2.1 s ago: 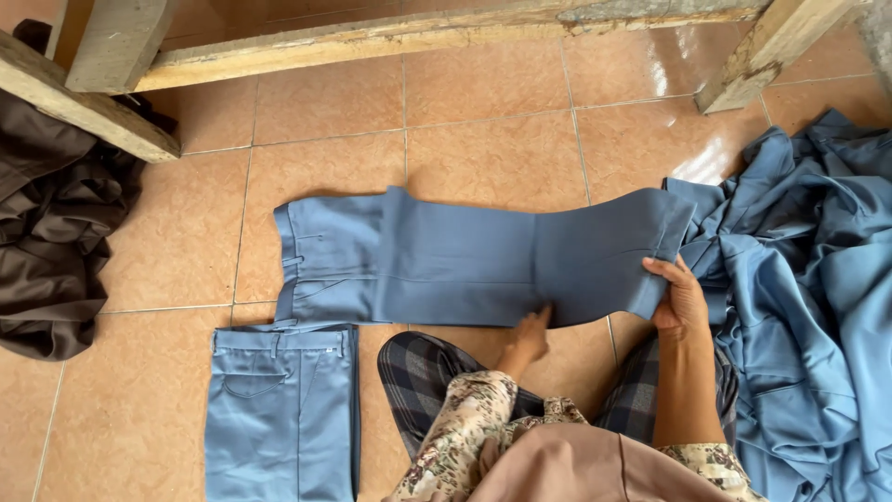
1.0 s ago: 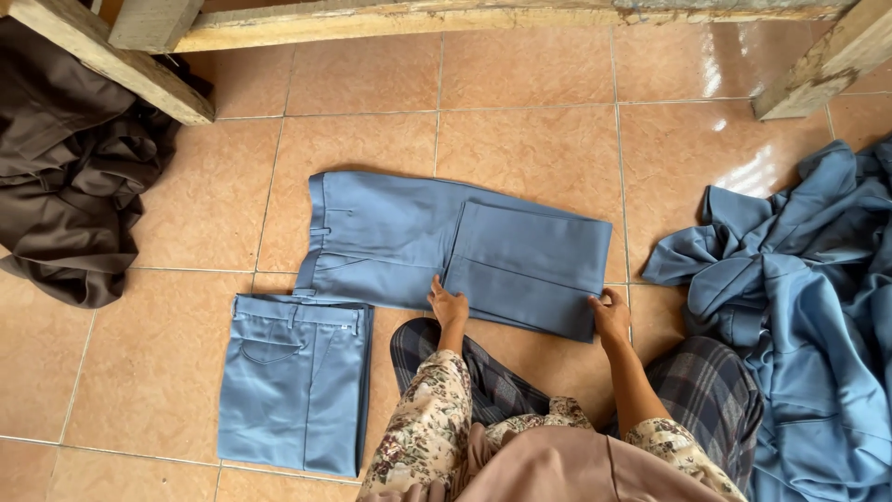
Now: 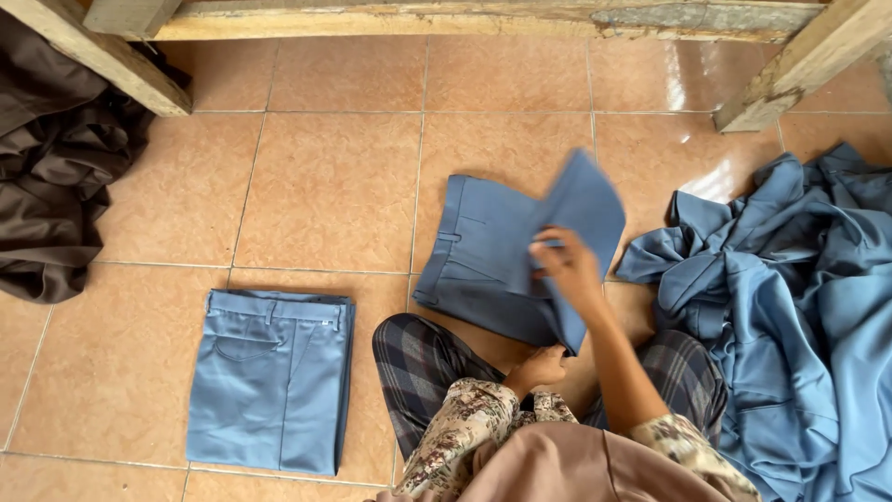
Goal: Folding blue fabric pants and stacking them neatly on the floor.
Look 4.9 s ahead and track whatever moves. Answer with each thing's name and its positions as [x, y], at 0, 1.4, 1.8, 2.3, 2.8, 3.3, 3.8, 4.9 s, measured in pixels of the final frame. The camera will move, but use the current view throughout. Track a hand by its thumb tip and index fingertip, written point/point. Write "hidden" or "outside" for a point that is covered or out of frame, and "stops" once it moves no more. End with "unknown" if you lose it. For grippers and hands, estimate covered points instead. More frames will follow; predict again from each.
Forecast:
blue fabric pants: [523, 258] [513, 265] [483, 264] [499, 245] [521, 261] [488, 282] [260, 364] [347, 302]
left hand: [560, 368]/[567, 348] [452, 299]/[432, 290] [446, 285]/[445, 281] [516, 256]/[510, 236] [491, 307]/[479, 317] [446, 303]/[421, 287] [187, 456]/[131, 453] [256, 452]/[202, 465]
right hand: [536, 244]/[540, 239] [533, 344]/[547, 303] [525, 348]/[525, 302] [515, 326]/[514, 325] [538, 325]/[532, 326] [572, 270]/[576, 282] [312, 265]/[316, 246] [304, 352]/[281, 322]

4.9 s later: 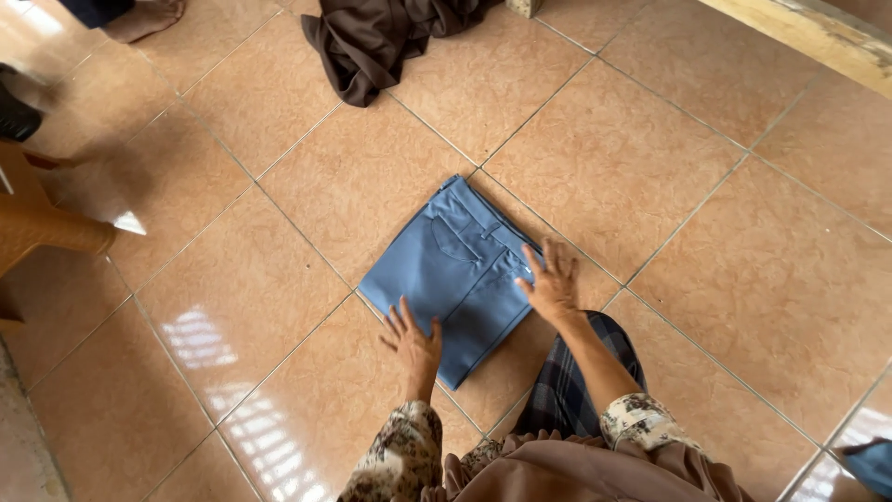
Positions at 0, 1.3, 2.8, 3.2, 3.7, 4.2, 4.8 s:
left hand: [438, 320]/[402, 297] outside outside outside outside/[864, 406] [765, 367]/[744, 369] [705, 275]/[676, 277]
right hand: [520, 278]/[525, 243] outside outside outside outside [733, 420]/[757, 402] [754, 460]/[782, 427]

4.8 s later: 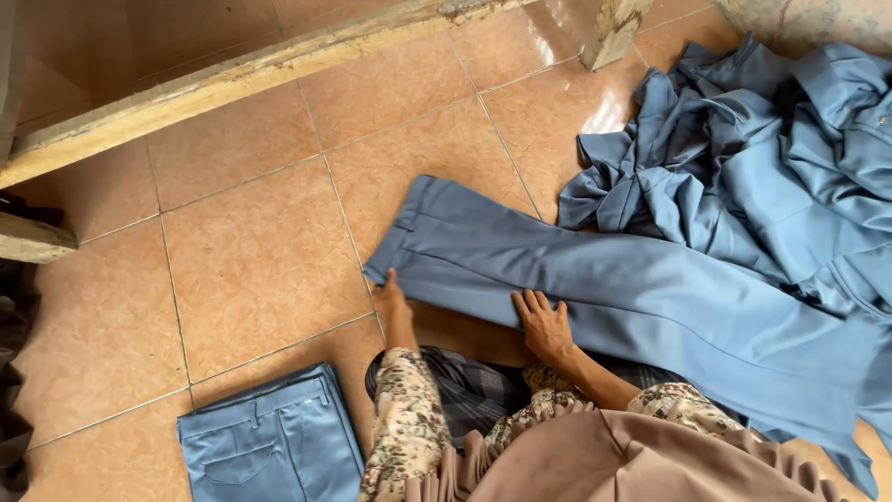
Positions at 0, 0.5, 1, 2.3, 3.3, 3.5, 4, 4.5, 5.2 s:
blue fabric pants: [620, 296] [514, 283] [479, 287] [414, 301] [415, 302] [415, 304] [406, 297] [454, 286] [400, 296]
left hand: [392, 262]/[387, 279] [265, 327]/[267, 327] [378, 302]/[407, 322] [442, 334]/[444, 331] [443, 343]/[441, 346] [439, 339]/[439, 338] [443, 340]/[428, 316] [552, 333]/[550, 304] [414, 312]/[394, 325]
right hand: [533, 323]/[515, 292] [486, 331]/[466, 294] [456, 309]/[446, 295] [557, 290]/[566, 270] [561, 304]/[569, 298] [552, 306]/[572, 293] [557, 286]/[564, 272] [618, 227]/[629, 193] [522, 281]/[527, 259]

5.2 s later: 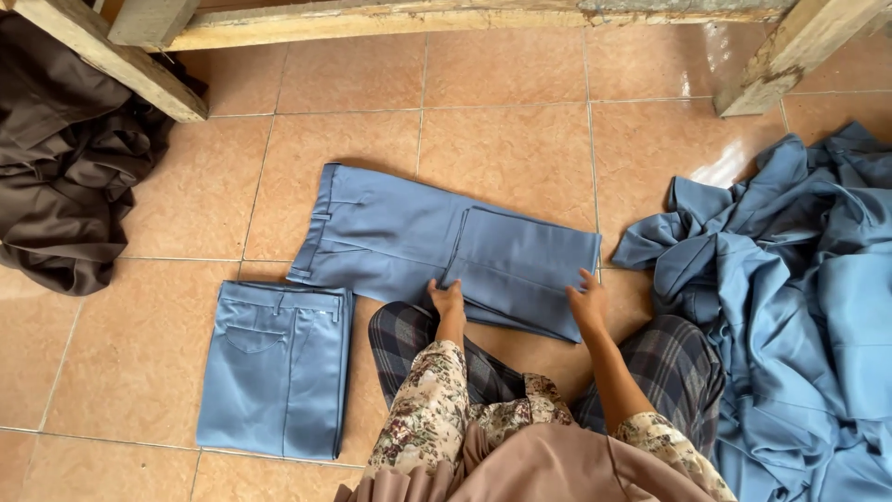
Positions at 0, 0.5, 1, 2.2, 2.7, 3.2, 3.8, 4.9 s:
blue fabric pants: [446, 254] [448, 254] [524, 253] [530, 265] [530, 268] [485, 275] [522, 258] [475, 276]
left hand: [454, 276]/[432, 280] [451, 295]/[440, 272] [521, 329]/[524, 291] [449, 280]/[440, 279] [464, 292]/[439, 282] [445, 287]/[439, 286] [513, 277]/[495, 268] [409, 307]/[395, 295]
right hand: [565, 288]/[580, 271] [567, 303]/[586, 290] [648, 262]/[664, 237] [533, 316]/[544, 284] [517, 344]/[536, 295] [521, 343]/[503, 295] [535, 332]/[535, 325] [546, 235]/[549, 242]

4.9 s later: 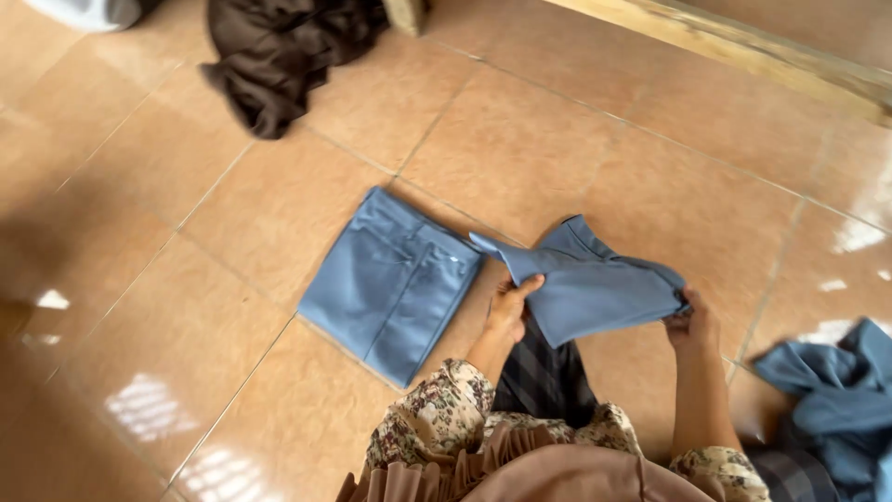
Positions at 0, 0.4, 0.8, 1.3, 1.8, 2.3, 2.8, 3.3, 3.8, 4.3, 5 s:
blue fabric pants: [588, 286] [372, 269] [369, 300] [430, 289] stops
left hand: [542, 280]/[529, 264] [340, 308]/[318, 295] [360, 368]/[345, 361] [333, 343]/[303, 335] [444, 279]/[424, 256] [648, 319]/[649, 290] [833, 490]/[859, 477] outside outside outside outside
right hand: [690, 283]/[688, 291] [477, 208]/[492, 192] [453, 271]/[467, 254] [424, 277]/[421, 251] [480, 272]/[484, 246] [701, 344]/[730, 327] outside outside outside outside outside

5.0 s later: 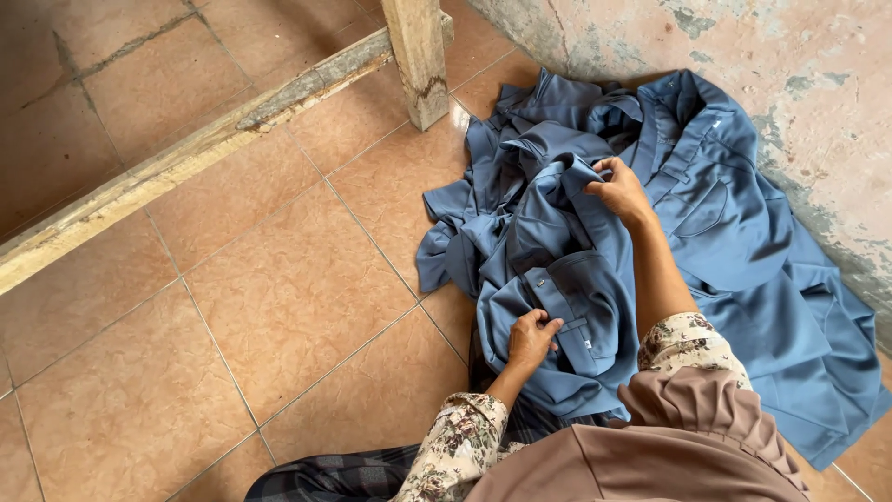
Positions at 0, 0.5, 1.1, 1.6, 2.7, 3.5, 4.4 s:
blue fabric pants: [564, 293] [508, 289] [463, 365] [438, 373] [331, 331] [345, 372] [274, 399]
left hand: [560, 323]/[550, 320] [397, 285]/[402, 282] [301, 374]/[293, 376] [245, 392]/[229, 387] [88, 415]/[68, 415] [302, 412]/[343, 414] [194, 480]/[162, 492]
right hand: [585, 190]/[592, 171] [470, 193]/[473, 177] [322, 404]/[313, 388] [415, 372]/[393, 380] [385, 283]/[386, 268] [326, 405]/[321, 399] [396, 378]/[391, 367]

